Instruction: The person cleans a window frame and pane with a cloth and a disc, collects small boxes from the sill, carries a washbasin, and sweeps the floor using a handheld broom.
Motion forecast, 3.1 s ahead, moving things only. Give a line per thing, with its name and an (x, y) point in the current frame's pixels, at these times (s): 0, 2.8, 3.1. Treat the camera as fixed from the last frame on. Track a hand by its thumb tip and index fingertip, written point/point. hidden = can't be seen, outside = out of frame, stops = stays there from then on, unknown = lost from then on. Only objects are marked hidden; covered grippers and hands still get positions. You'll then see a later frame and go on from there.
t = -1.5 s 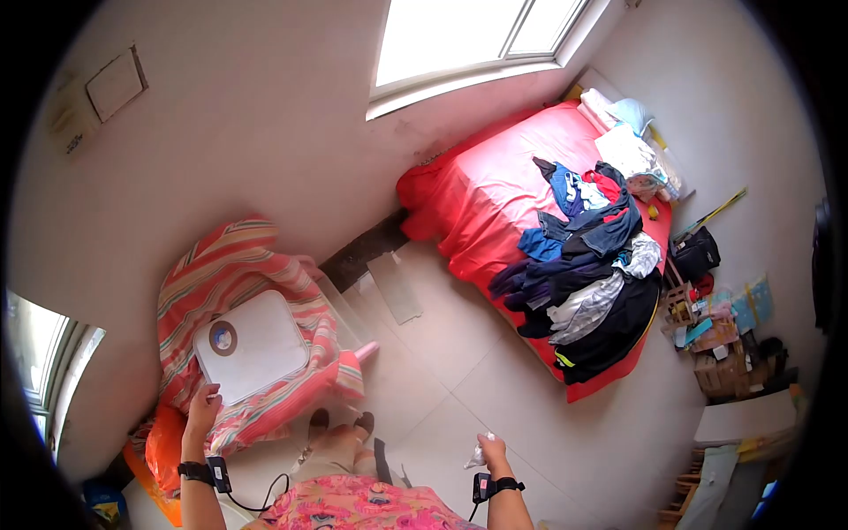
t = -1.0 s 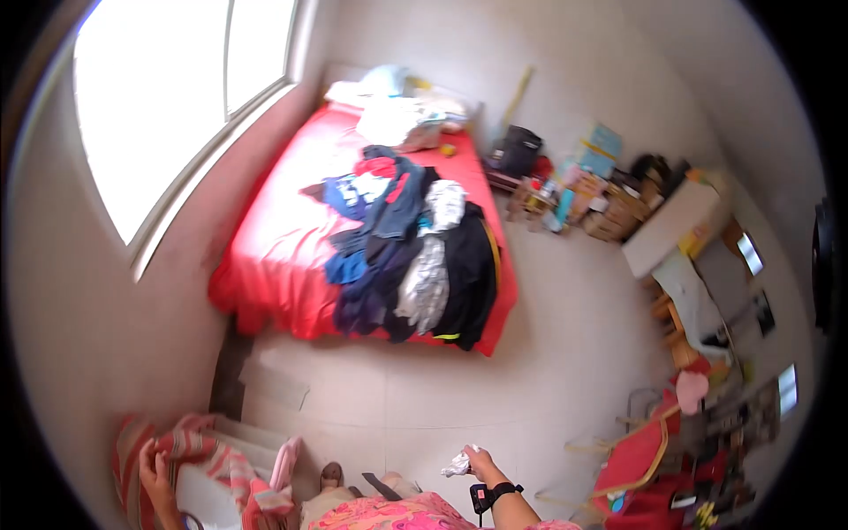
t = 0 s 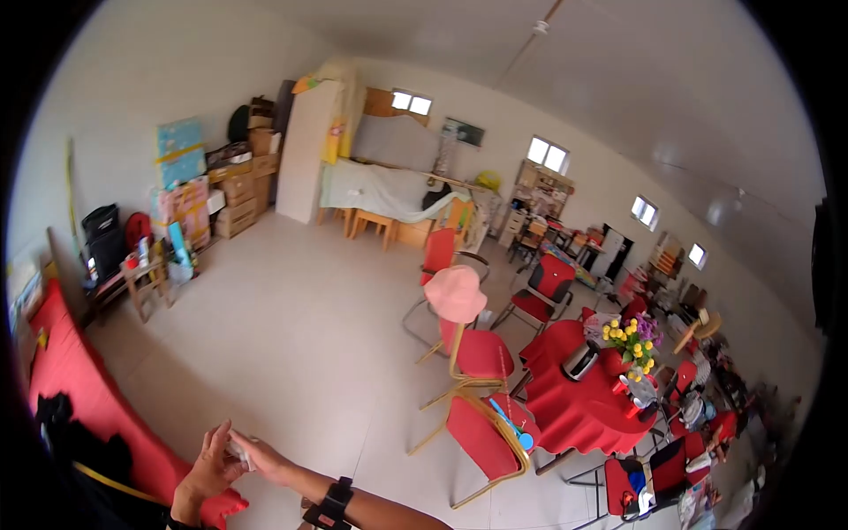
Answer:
left hand: (244, 472)/(227, 425) (443, 218)/(443, 219) unknown
right hand: (233, 431)/(221, 441) (479, 221)/(478, 224) unknown

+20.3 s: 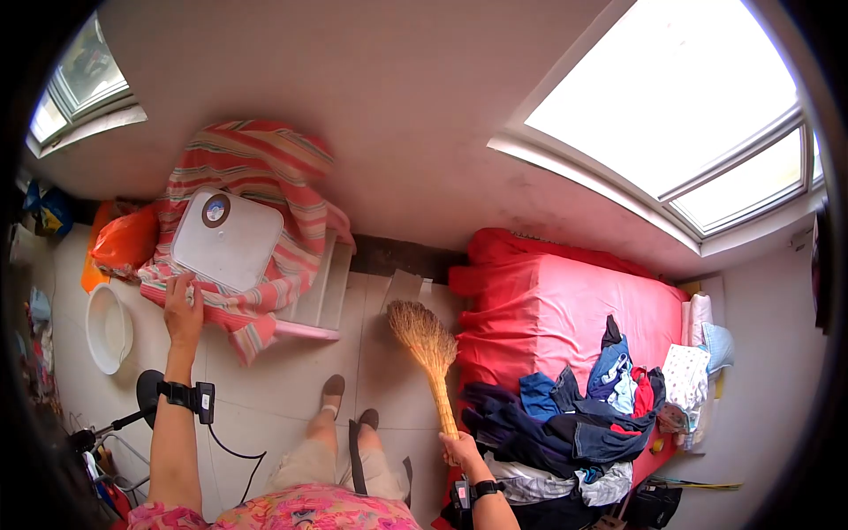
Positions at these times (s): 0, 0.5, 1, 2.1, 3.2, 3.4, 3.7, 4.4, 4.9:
straw hand broom: (432, 358) (443, 265) (438, 305) (451, 267) (409, 329) (414, 331) (435, 313) (390, 374) (429, 347)
left hand: (193, 289)/(190, 276) (198, 285)/(197, 283) (195, 289)/(195, 285) (195, 287)/(195, 283) (201, 281)/(200, 280) (205, 278)/(204, 278) (207, 276)/(207, 274) (203, 273)/(201, 273) (201, 271)/(197, 269)
right hand: (440, 434)/(445, 440) (449, 310)/(456, 320) (450, 362)/(450, 371) (458, 321)/(458, 327) (420, 383)/(422, 393) (432, 389)/(432, 400) (446, 360)/(440, 370) (417, 423)/(416, 433) (430, 414)/(432, 419)

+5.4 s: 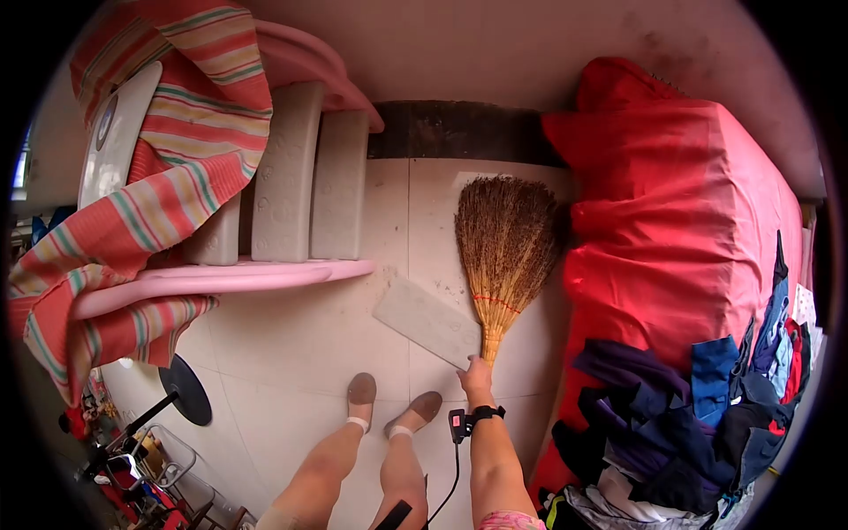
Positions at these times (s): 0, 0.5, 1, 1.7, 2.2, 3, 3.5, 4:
straw hand broom: (501, 278) (503, 242) (503, 242) (503, 242) (503, 242) (503, 242) (503, 242) (496, 278)
gray plastic step board: (428, 322) (418, 314) (410, 345) (400, 303) (287, 160) (304, 180) (304, 195) (304, 195)
right hand: (459, 373)/(473, 358) (448, 335)/(460, 311) (446, 348)/(444, 343) (435, 327)/(438, 308) (325, 170)/(331, 176) (328, 159)/(332, 147) (493, 300)/(504, 306) (463, 359)/(480, 360)

